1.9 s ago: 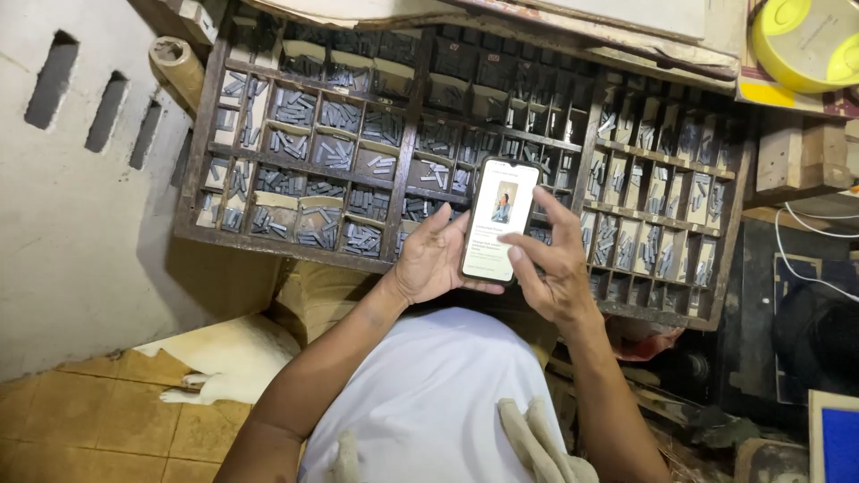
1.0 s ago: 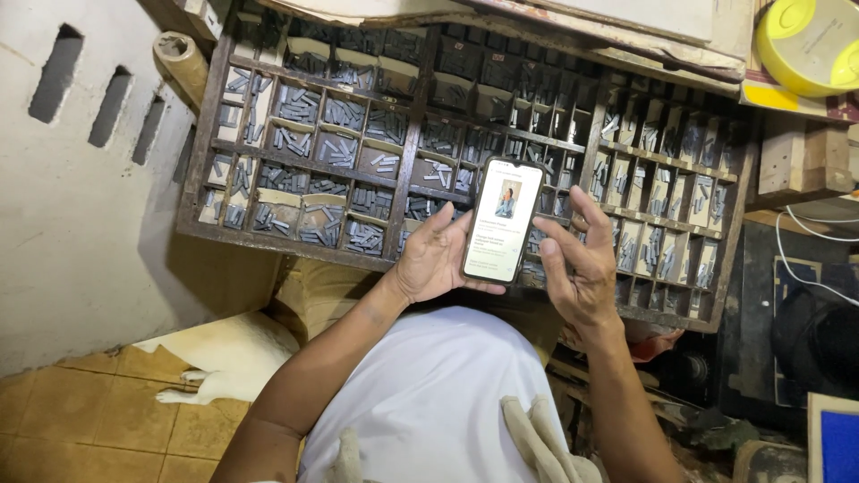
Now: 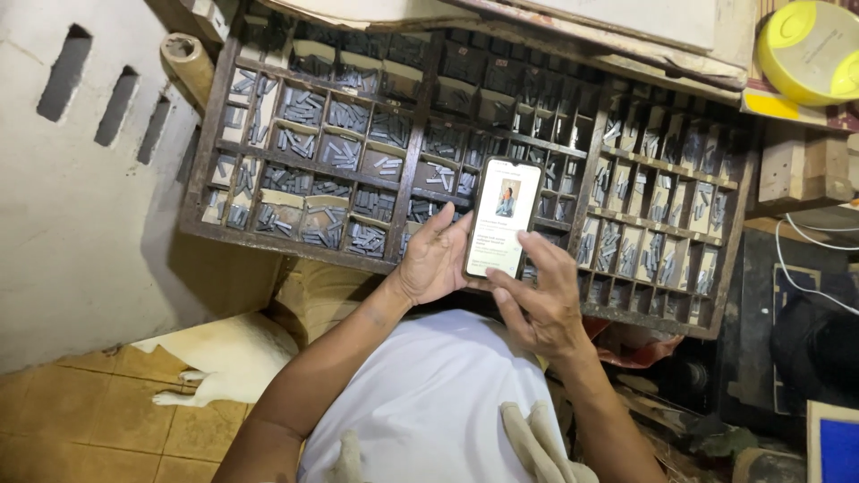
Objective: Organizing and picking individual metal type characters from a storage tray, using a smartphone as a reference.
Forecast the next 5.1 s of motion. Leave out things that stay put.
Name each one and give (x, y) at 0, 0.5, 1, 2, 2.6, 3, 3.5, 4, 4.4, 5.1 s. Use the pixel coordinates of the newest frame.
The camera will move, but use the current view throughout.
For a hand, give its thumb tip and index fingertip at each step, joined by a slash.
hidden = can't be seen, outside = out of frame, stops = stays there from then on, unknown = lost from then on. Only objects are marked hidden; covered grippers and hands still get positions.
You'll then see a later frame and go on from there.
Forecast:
right hand: (501, 293)/(489, 275) (521, 286)/(509, 269) (494, 293)/(483, 277) (525, 271)/(513, 257) (494, 295)/(484, 278) (496, 292)/(486, 276) (524, 278)/(512, 264) (523, 275)/(512, 261) (522, 271)/(512, 256) (522, 263)/(510, 251)

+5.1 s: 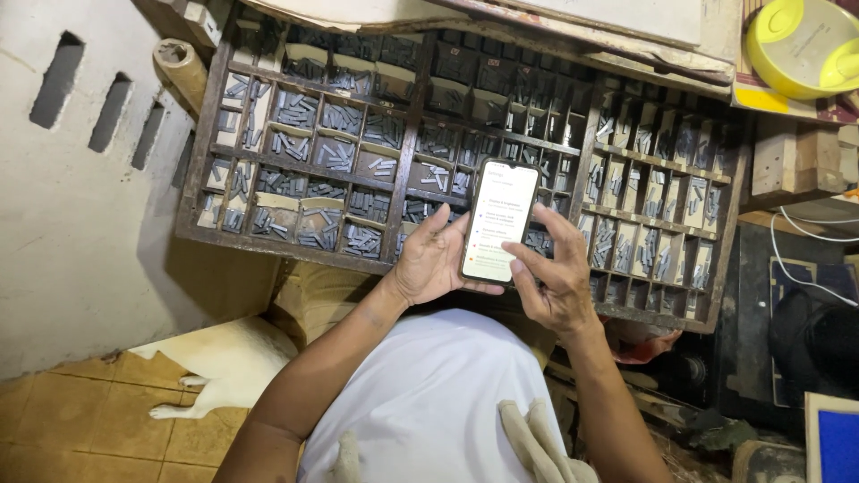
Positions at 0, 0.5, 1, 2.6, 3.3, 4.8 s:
right hand: (517, 261)/(505, 250) (532, 240)/(518, 225) (519, 242)/(509, 224) (789, 464)/outside (534, 254)/(536, 233) (515, 259)/(514, 240)

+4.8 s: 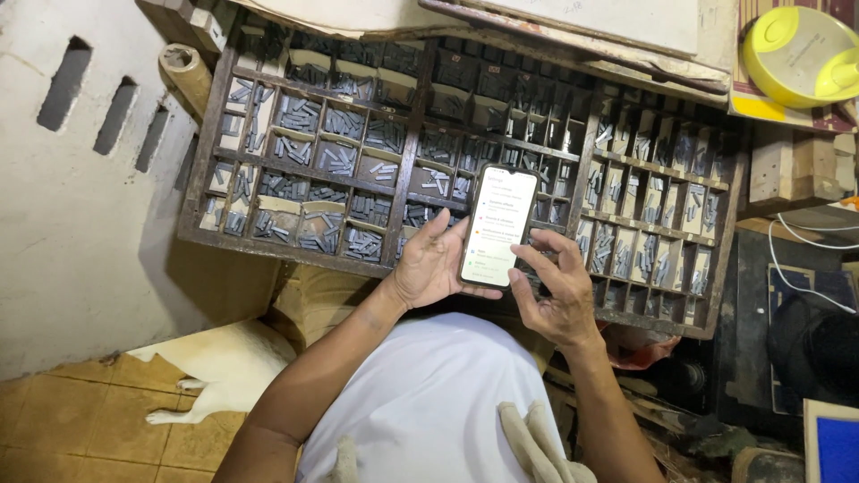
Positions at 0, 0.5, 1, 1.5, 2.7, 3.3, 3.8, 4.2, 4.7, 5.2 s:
black smartphone: (499, 225) (500, 227) (501, 226) (501, 227) (500, 227) (500, 227) (500, 227) (501, 227) (511, 214) (545, 166)
left hand: (442, 208)/(502, 213) (444, 209)/(502, 213) (445, 209)/(503, 212) (443, 209)/(503, 212) (446, 210)/(503, 213) (443, 210)/(502, 213) (443, 208)/(503, 213) (444, 209)/(503, 214) (459, 192)/(515, 201) (503, 138)/(551, 155)
right hand: (516, 267)/(515, 248) (510, 274)/(506, 254) (518, 254)/(505, 239) (522, 239)/(515, 217) (521, 253)/(512, 235) (520, 265)/(513, 249) (529, 250)/(518, 231) (531, 253)/(526, 230) (538, 251)/(535, 229) (555, 240)/(561, 216)

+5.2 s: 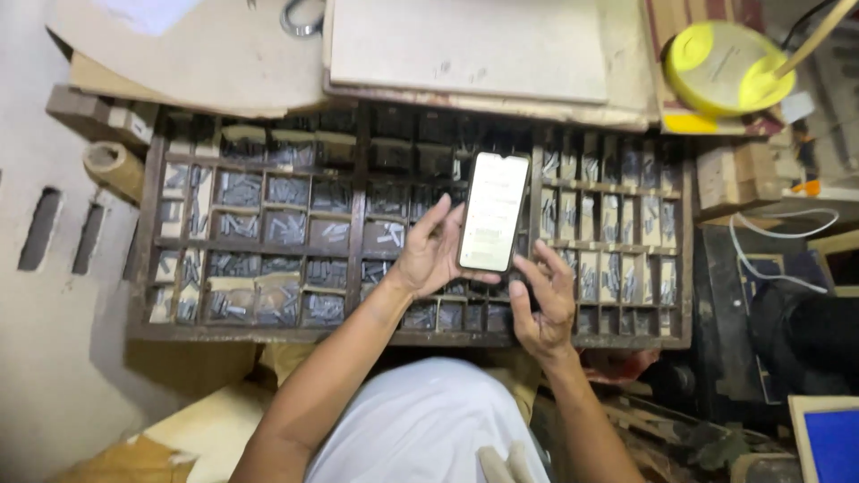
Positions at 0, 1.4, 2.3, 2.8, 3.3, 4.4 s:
right hand: (515, 283)/(518, 258) (514, 242)/(505, 222) (507, 277)/(499, 258) (507, 252)/(499, 231) (510, 272)/(501, 254) (511, 272)/(504, 252)

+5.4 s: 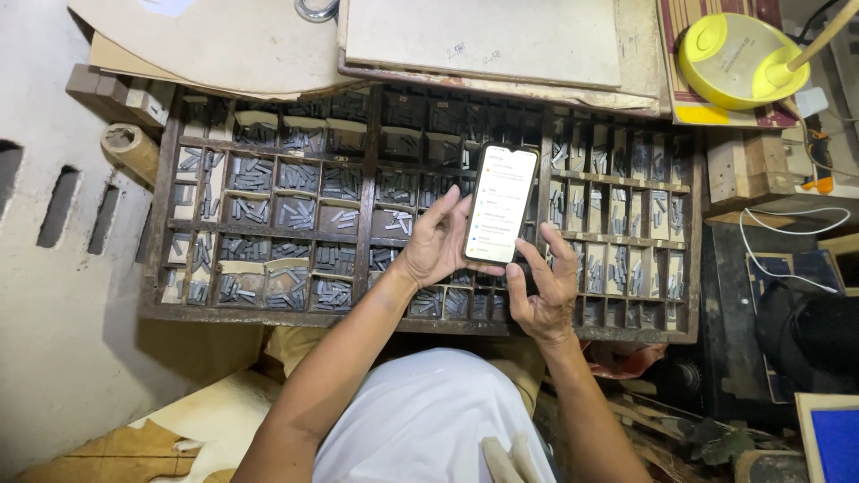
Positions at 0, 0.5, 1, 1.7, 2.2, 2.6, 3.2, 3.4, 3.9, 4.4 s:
right hand: (512, 264)/(516, 241) (497, 254)/(511, 222) (494, 277)/(500, 253) (495, 259)/(508, 229) (490, 259)/(504, 230) (488, 278)/(499, 252) (496, 270)/(507, 244) (495, 269)/(506, 241) (489, 260)/(505, 226) (488, 260)/(506, 225)

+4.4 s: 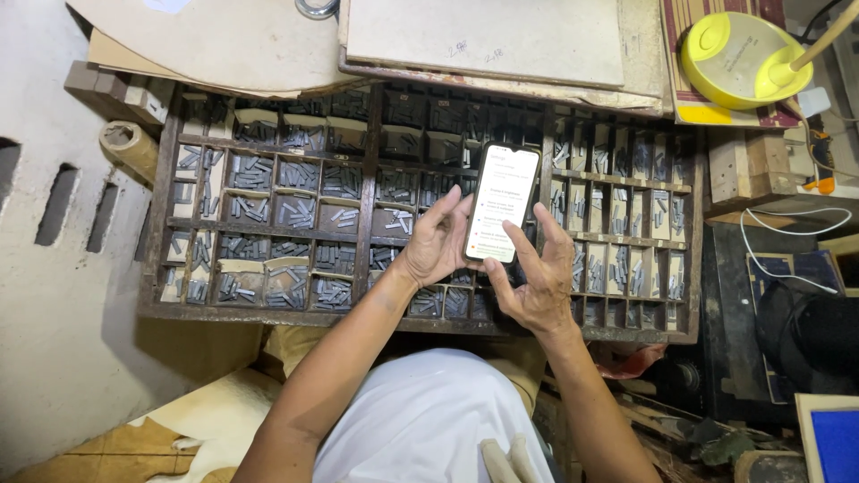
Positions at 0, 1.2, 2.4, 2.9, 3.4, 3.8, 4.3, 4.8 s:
right hand: (488, 259)/(507, 225) (488, 271)/(501, 244) (489, 267)/(502, 236) (485, 281)/(498, 252) (489, 271)/(503, 243) (493, 260)/(506, 233) (500, 236)/(514, 206) (505, 228)/(521, 196)

